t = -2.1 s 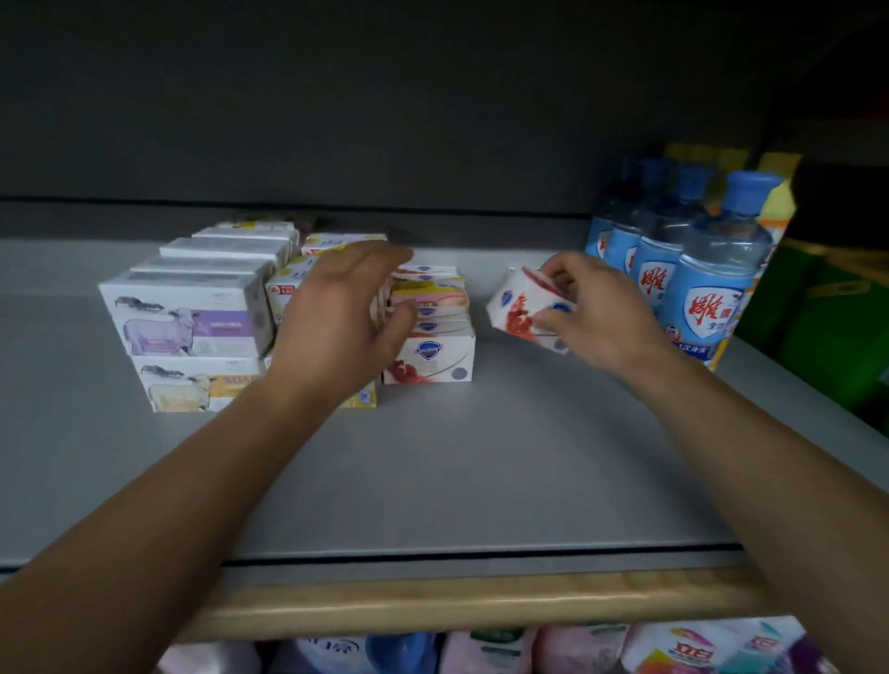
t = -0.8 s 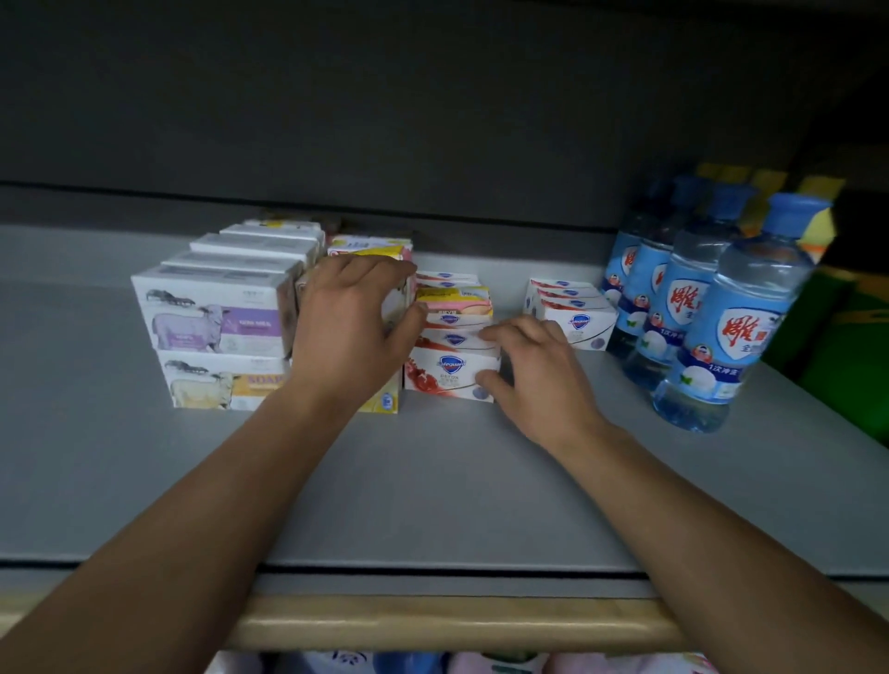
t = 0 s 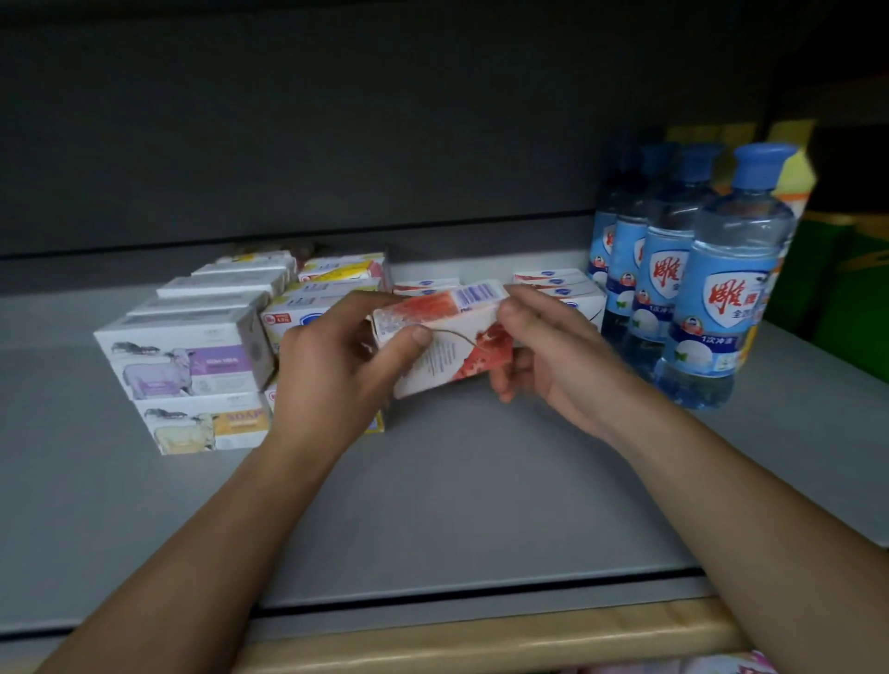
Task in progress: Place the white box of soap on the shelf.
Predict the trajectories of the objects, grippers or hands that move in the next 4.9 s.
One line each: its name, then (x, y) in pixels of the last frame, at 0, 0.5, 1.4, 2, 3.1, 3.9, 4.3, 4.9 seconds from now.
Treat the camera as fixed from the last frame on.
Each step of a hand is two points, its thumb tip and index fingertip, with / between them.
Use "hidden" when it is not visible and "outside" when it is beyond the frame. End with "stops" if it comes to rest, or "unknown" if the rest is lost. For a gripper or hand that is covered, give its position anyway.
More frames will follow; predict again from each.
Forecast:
white pomegranate soap box: (444, 338) (438, 340) (440, 323) (454, 296) (544, 387) (583, 328) stops
left hand: (416, 323)/(407, 308) (405, 318)/(400, 302) (400, 320)/(389, 271) (407, 334)/(402, 277) (522, 377)/(526, 338) (562, 319)/(561, 294) (566, 316)/(566, 290) (504, 345)/(498, 305)
right hand: (491, 301)/(474, 316) (484, 306)/(472, 326) (487, 321)/(473, 312) (501, 324)/(498, 280) (620, 458)/(609, 410) (622, 453)/(611, 413) (622, 452)/(611, 414) (610, 447)/(605, 410)

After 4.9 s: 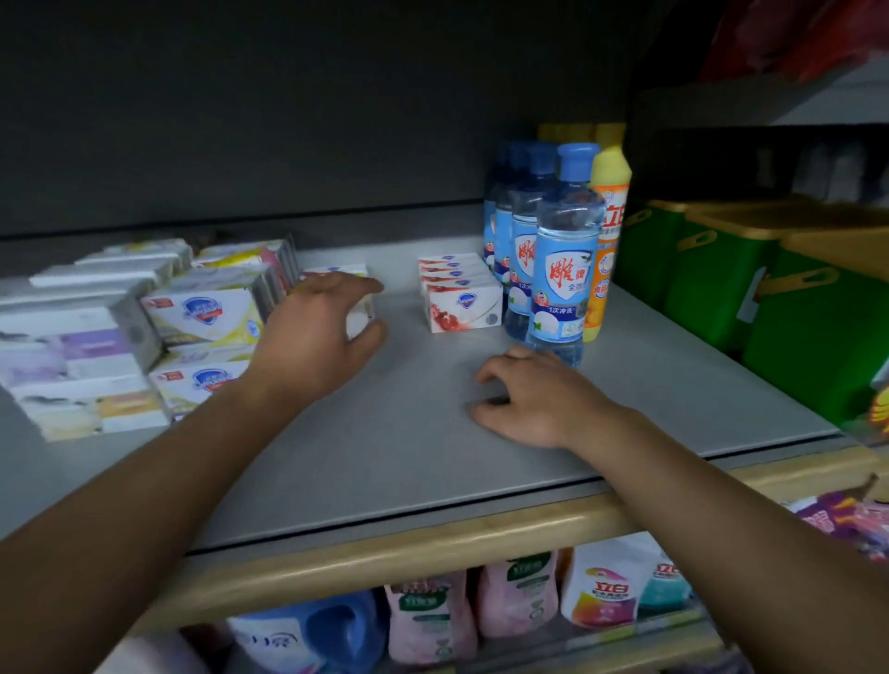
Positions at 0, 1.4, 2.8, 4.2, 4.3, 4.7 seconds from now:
white pomegranate soap box: (358, 317) (325, 338) (314, 326) (342, 363) (374, 377) (435, 360)
left hand: (377, 321)/(374, 285) (292, 354)/(282, 323) (264, 338)/(254, 291) (318, 373)/(303, 330) (350, 391)/(337, 347) (409, 362)/(409, 319)
right hand: (473, 405)/(478, 376) (350, 311)/(336, 321) (353, 321)/(341, 317) (380, 349)/(376, 334) (407, 371)/(407, 352) (491, 412)/(499, 376)

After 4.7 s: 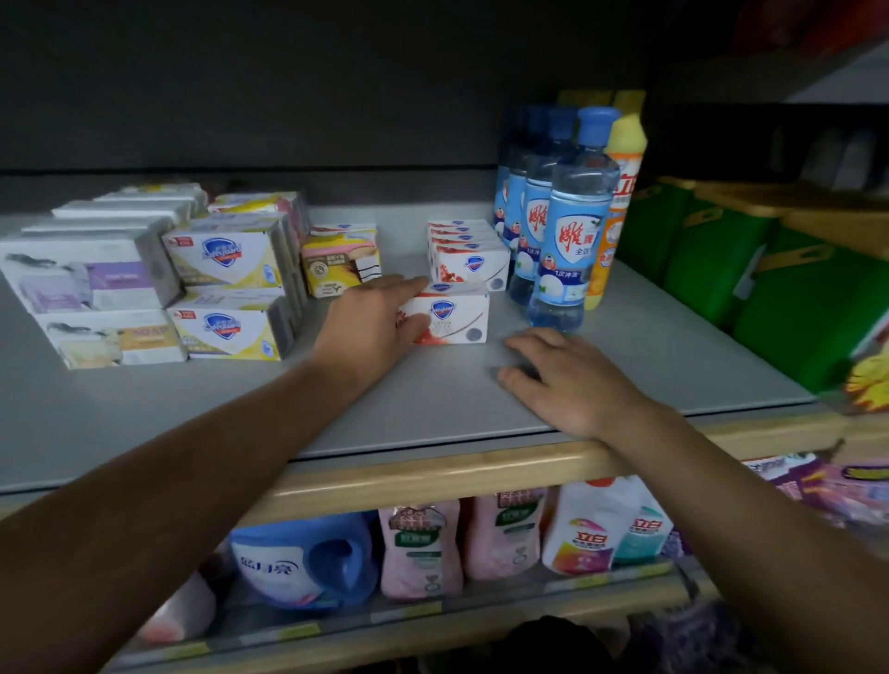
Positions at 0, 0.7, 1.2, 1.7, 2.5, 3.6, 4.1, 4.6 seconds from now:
white pomegranate soap box: (444, 315) (483, 280) stops
yellow and pink soap packet: (342, 264) (342, 264) (342, 264) (342, 264) (362, 261) (394, 328) (388, 344) (579, 343)
left hand: (419, 316)/(421, 275) (461, 278)/(458, 246) (450, 283)/(447, 242) (268, 321)/(266, 295) (253, 300)/(248, 264) (317, 294)/(346, 360) (340, 345)/(355, 329) (516, 335)/(516, 323)
right hand: (495, 366)/(504, 335) (497, 364)/(505, 337) (497, 367)/(504, 336) (391, 327)/(400, 292) (365, 271)/(360, 228) (416, 320)/(409, 333) (392, 369)/(387, 309) (579, 397)/(587, 299)

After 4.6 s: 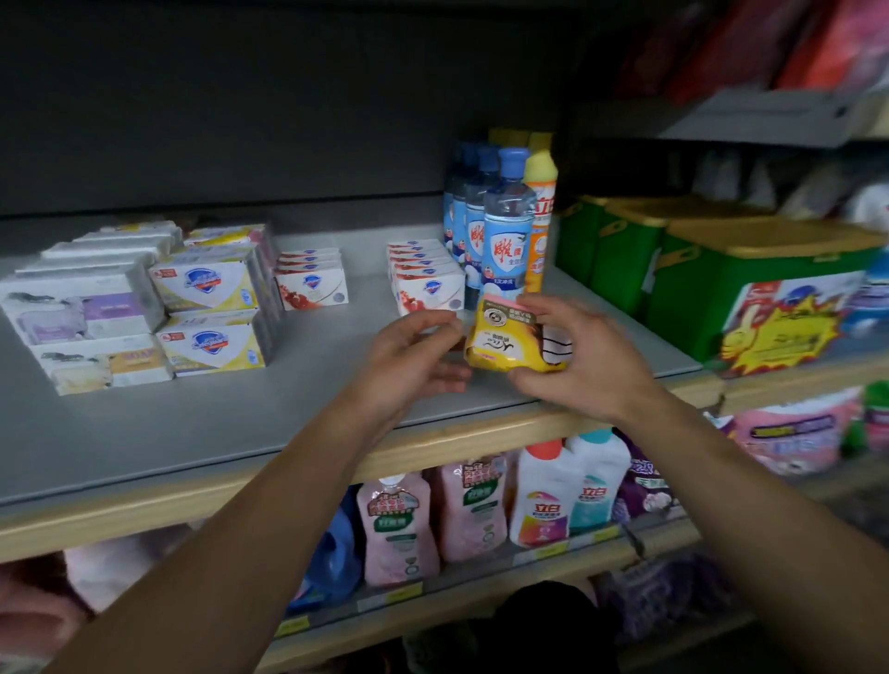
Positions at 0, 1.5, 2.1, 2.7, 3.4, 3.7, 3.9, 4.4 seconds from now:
yellow and pink soap packet: (518, 338) (626, 328) stops
white pomegranate soap box: (313, 286) (313, 286) (312, 286) (343, 325) (357, 345) (353, 345) (347, 344) (358, 346)
left hand: (459, 331)/(460, 323) (243, 327)/(229, 313) (241, 336)/(235, 318) (309, 348)/(306, 295) (291, 308)/(310, 370) (296, 316)/(314, 358) (301, 323)/(310, 321) (308, 343)/(315, 328)
right hand: (510, 375)/(514, 299) (336, 317)/(345, 287) (327, 294)/(326, 268) (363, 327)/(356, 302) (386, 318)/(378, 346) (383, 342)/(373, 334) (378, 346)/(375, 305) (386, 352)/(384, 326)

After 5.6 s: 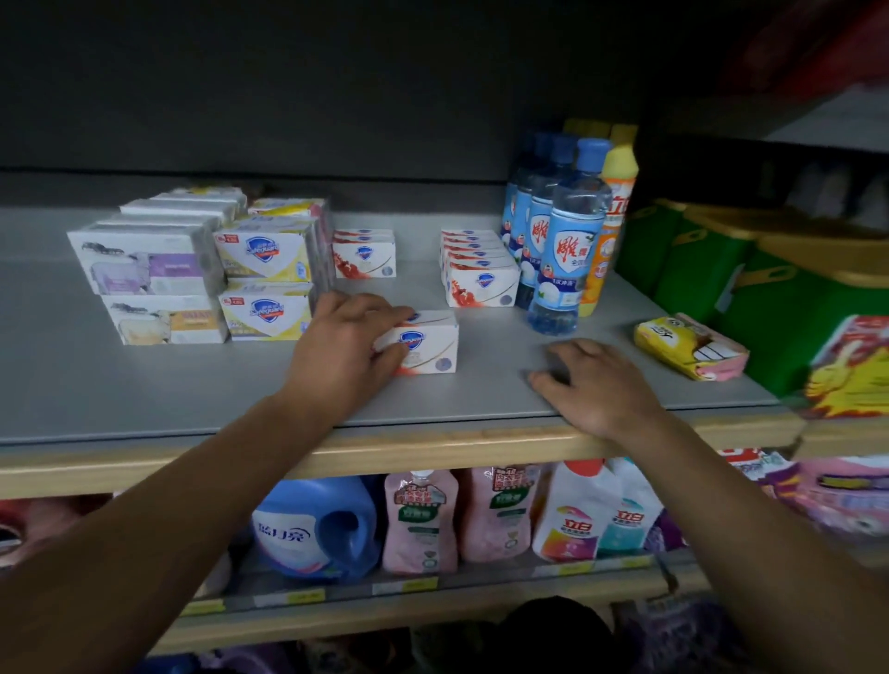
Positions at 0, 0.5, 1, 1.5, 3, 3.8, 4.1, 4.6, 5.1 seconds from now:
white pomegranate soap box: (418, 343) (491, 299) stops
white pomegranate soap box: (364, 257) (364, 257) (364, 257) (364, 257) (378, 271) (399, 335) (396, 336) (413, 326) (394, 338)
left hand: (398, 343)/(403, 310) (476, 309)/(476, 274) (487, 298)/(487, 264) (454, 307)/(450, 269) (279, 316)/(276, 294) (354, 297)/(365, 353) (353, 297)/(365, 352) (364, 340)/(355, 305) (347, 324)/(356, 321)
right hand: (530, 369)/(550, 346) (529, 370)/(548, 348) (530, 368)/(549, 349) (529, 363)/(549, 350) (390, 272)/(390, 239) (433, 325)/(424, 329) (434, 318)/(425, 336) (441, 348)/(449, 313) (427, 356)/(429, 319)

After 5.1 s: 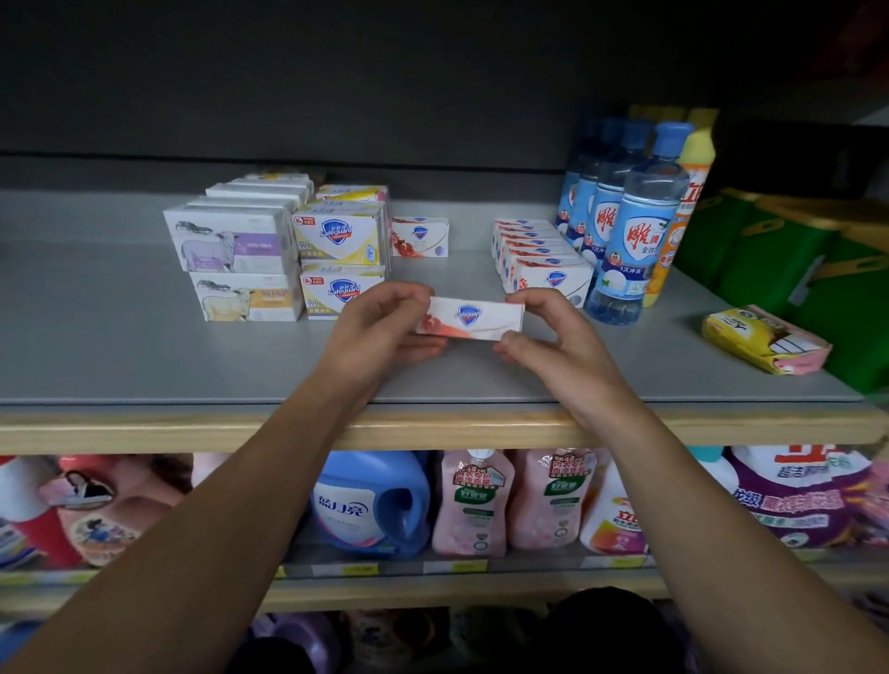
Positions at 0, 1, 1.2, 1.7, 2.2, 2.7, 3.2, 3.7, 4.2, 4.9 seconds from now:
white pomegranate soap box: (469, 318) (472, 336) (472, 336) (535, 286) (546, 215) stops
white pomegranate soap box: (420, 236) (420, 236) (420, 236) (420, 236) (420, 236) (420, 236) (420, 236) (415, 235) (422, 236) (453, 318)
left hand: (424, 304)/(433, 301) (452, 333)/(443, 299) (453, 336)/(452, 291) (516, 287)/(518, 246) (531, 213)/(529, 181) (532, 225)/(522, 187) (366, 292)/(358, 266) (353, 297)/(350, 274) (349, 295)/(351, 272) (421, 336)/(427, 264)
right hand: (502, 337)/(504, 301) (505, 330)/(502, 315) (523, 321)/(532, 296) (597, 355)/(606, 333) (601, 353)/(606, 333) (603, 354)/(605, 331) (477, 318)/(486, 294) (407, 248)/(421, 217) (432, 241)/(433, 216) (477, 296)/(470, 280)

